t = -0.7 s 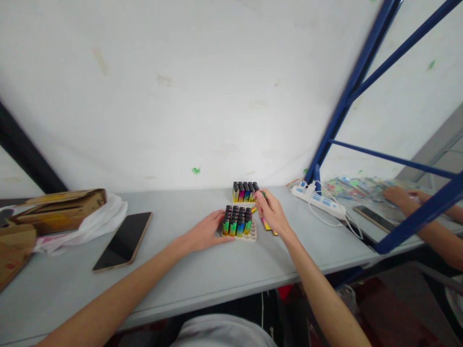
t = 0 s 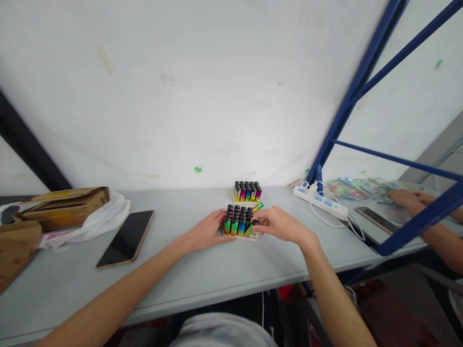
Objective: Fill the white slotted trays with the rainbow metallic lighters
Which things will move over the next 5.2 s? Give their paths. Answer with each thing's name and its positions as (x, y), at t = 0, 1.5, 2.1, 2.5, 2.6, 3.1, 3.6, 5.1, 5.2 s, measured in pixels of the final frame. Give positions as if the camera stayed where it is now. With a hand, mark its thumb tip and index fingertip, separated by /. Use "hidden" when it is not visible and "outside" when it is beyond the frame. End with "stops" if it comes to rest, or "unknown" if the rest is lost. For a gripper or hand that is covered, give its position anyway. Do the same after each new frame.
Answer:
magenta and gold metallic lighter: (266, 222) (266, 222) (264, 198) (264, 200) (265, 202) (263, 203) (260, 201) (252, 217) (252, 217)
right hand: (252, 230)/(251, 232) (264, 212)/(269, 213) (258, 198)/(256, 201) (256, 195)/(262, 210) (255, 197)/(263, 210) (254, 199)/(261, 211) (251, 200)/(255, 208) (258, 210)/(258, 210) (262, 211)/(262, 211)

